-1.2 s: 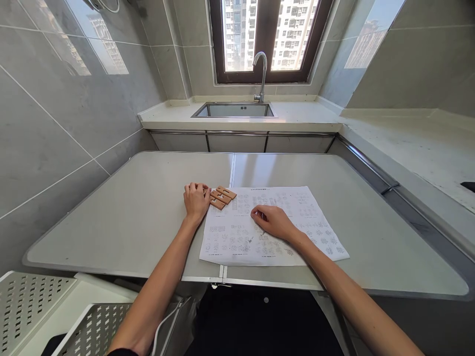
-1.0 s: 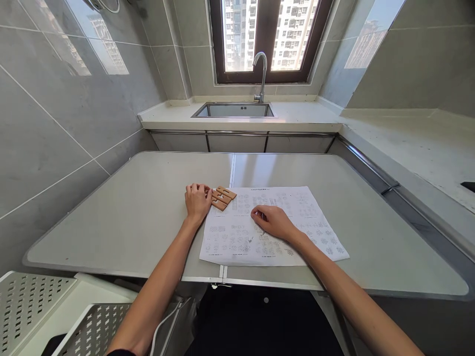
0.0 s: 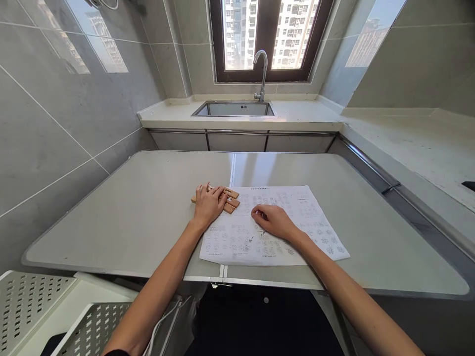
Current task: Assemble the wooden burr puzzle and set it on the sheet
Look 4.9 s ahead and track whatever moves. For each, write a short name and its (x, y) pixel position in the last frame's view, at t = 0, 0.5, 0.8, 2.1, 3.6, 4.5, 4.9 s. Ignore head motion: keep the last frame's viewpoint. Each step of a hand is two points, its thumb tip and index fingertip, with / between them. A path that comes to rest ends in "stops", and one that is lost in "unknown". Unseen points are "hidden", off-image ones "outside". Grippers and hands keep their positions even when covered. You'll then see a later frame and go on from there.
brown slotted wooden plank: (231, 193) (240, 198) (240, 198) (244, 199) (246, 202) (238, 190) (239, 189)
brown notched wooden plank: (232, 202) (232, 202) (237, 204) (248, 206) (247, 211) stops
brown notched wooden plank: (229, 208) (229, 208) (229, 208) (244, 223) (243, 223) (239, 219) (247, 202)
left hand: (226, 195)/(227, 190) (228, 195)/(228, 193) (226, 196)/(227, 198) (246, 212)/(247, 198) (242, 205)/(243, 199) (235, 190)/(234, 193) (237, 190)/(235, 192)
right hand: (256, 215)/(254, 218) (256, 215)/(254, 218) (256, 215)/(254, 218) (254, 214)/(254, 218) (248, 228)/(250, 223) (250, 220)/(256, 224) (257, 204)/(262, 211)

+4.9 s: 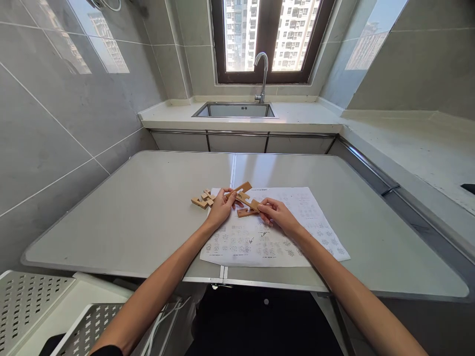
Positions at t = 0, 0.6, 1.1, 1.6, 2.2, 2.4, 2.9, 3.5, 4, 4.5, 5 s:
brown slotted wooden plank: (240, 190) (241, 191) (241, 192) (242, 192) (244, 192) (243, 192) (245, 193) (246, 193) (247, 194) (250, 197) (251, 198)
left hand: (237, 191)/(235, 193) (241, 199)/(244, 190) (241, 201)/(245, 188) (241, 201)/(245, 186) (243, 203)/(248, 187) (242, 202)/(246, 186) (244, 203)/(249, 187) (244, 203)/(249, 188) (244, 205)/(249, 188) (249, 208)/(254, 191) (248, 208)/(252, 197)

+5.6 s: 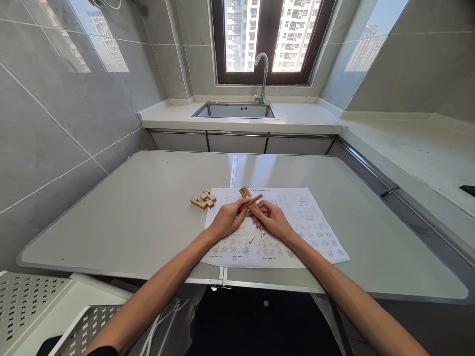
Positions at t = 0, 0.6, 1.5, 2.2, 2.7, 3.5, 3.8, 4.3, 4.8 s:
brown slotted wooden plank: (251, 202) (252, 201) (236, 189) (238, 192) (240, 200) (248, 211) (248, 211) (248, 213) (245, 218)
brown notched wooden plank: (248, 213) (248, 213) (249, 211) (255, 206) (261, 201) (262, 210) (262, 211) (262, 213) (254, 219)
brown notched wooden plank: (248, 198) (248, 197) (234, 195) (240, 193) (243, 203) (252, 216) (253, 217) (253, 218) (252, 226)
left hand: (248, 209)/(254, 200) (248, 209)/(255, 200) (235, 196)/(238, 190) (232, 188)/(242, 193) (232, 187)/(243, 205) (245, 198)/(247, 217) (246, 199)/(248, 218) (246, 200)/(244, 218) (251, 206)/(241, 220)
right hand: (253, 209)/(256, 215) (253, 208)/(257, 215) (253, 213)/(255, 209) (261, 200)/(263, 203) (268, 198)/(263, 194) (269, 202)/(264, 197) (268, 201)/(263, 198) (267, 204)/(261, 199) (258, 210)/(253, 207)

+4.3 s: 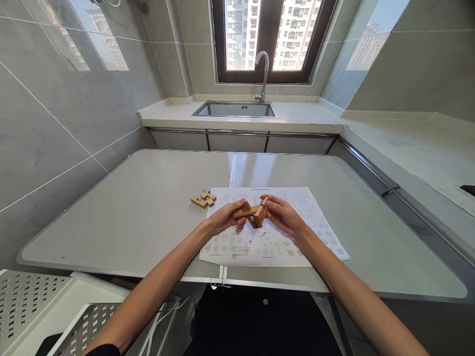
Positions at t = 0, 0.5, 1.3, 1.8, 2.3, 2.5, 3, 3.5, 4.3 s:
brown slotted wooden plank: (247, 212) (245, 217) (246, 205) stops
brown notched wooden plank: (261, 212) (253, 218) (257, 202) (255, 201) (254, 200) stops
left hand: (245, 199)/(244, 217) (251, 205)/(240, 219) (258, 228)/(255, 194) (260, 226)/(257, 198) (259, 226)/(256, 201) (260, 225)/(256, 201) (259, 226)/(256, 200) (258, 220)/(254, 198) (259, 222)/(256, 202)
right hand: (266, 203)/(261, 198) (258, 209)/(253, 206) (262, 202)/(257, 201) stops

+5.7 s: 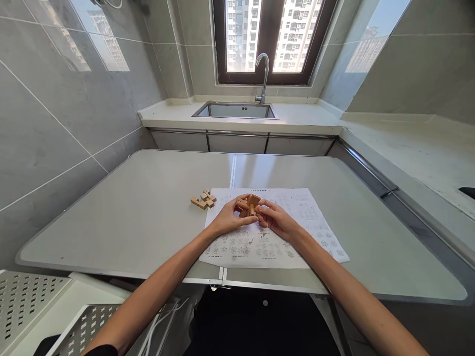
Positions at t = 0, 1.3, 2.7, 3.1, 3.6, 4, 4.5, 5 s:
brown slotted wooden plank: (247, 206) (298, 188) stops
brown notched wooden plank: (252, 204) (300, 191) stops
brown notched wooden plank: (251, 211) (297, 190) stops
pale notched wooden block: (199, 203) (199, 203) hidden hidden hidden hidden (236, 215) (235, 218)
pale notched wooden block: (207, 200) hidden hidden hidden hidden hidden (240, 217) (240, 219)
pale notched wooden block: (210, 196) hidden hidden hidden hidden (213, 195) (242, 210) (243, 213)
left hand: (257, 219)/(252, 213) (229, 199)/(227, 191) (216, 193)/(210, 192) (214, 193)/(210, 192) (216, 193)/(205, 193) (224, 194)/(216, 192) (252, 224)/(248, 208) (251, 229)/(248, 207)
right hand: (258, 208)/(258, 208) (289, 192)/(296, 185) (276, 200)/(279, 195) (275, 201)/(277, 197) (273, 201)/(276, 196) (271, 201)/(274, 198) (267, 206)/(265, 204) (265, 209)/(261, 208)

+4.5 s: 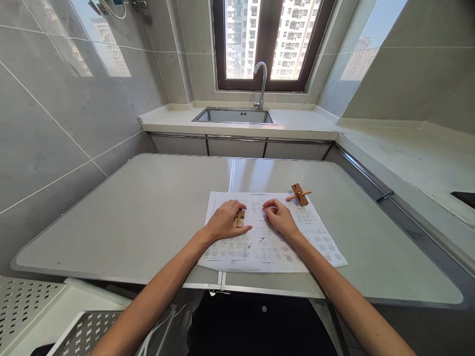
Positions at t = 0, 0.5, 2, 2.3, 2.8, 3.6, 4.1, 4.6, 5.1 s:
pale notched wooden block: (236, 220) (235, 222) (241, 223) (241, 221) (239, 207) (242, 207) (244, 209) stops
pale notched wooden block: (242, 215) (243, 217) (252, 223) (253, 220) (257, 210) (258, 205) (252, 207) (246, 213) (246, 214)
left hand: (251, 228)/(247, 212) (250, 233)/(247, 211) (247, 240)/(245, 217) (247, 239)/(244, 217) (248, 222)/(244, 198) (249, 221)/(246, 197) (251, 224)/(248, 199) (251, 223)/(248, 200) (251, 224)/(250, 204)
right hand: (266, 210)/(264, 208) (265, 213)/(260, 212) (247, 238)/(248, 213) (247, 232)/(248, 215) (258, 214)/(251, 203) (258, 212)/(253, 197) (258, 210)/(249, 212) (253, 217)/(248, 213) (252, 218)/(254, 214)

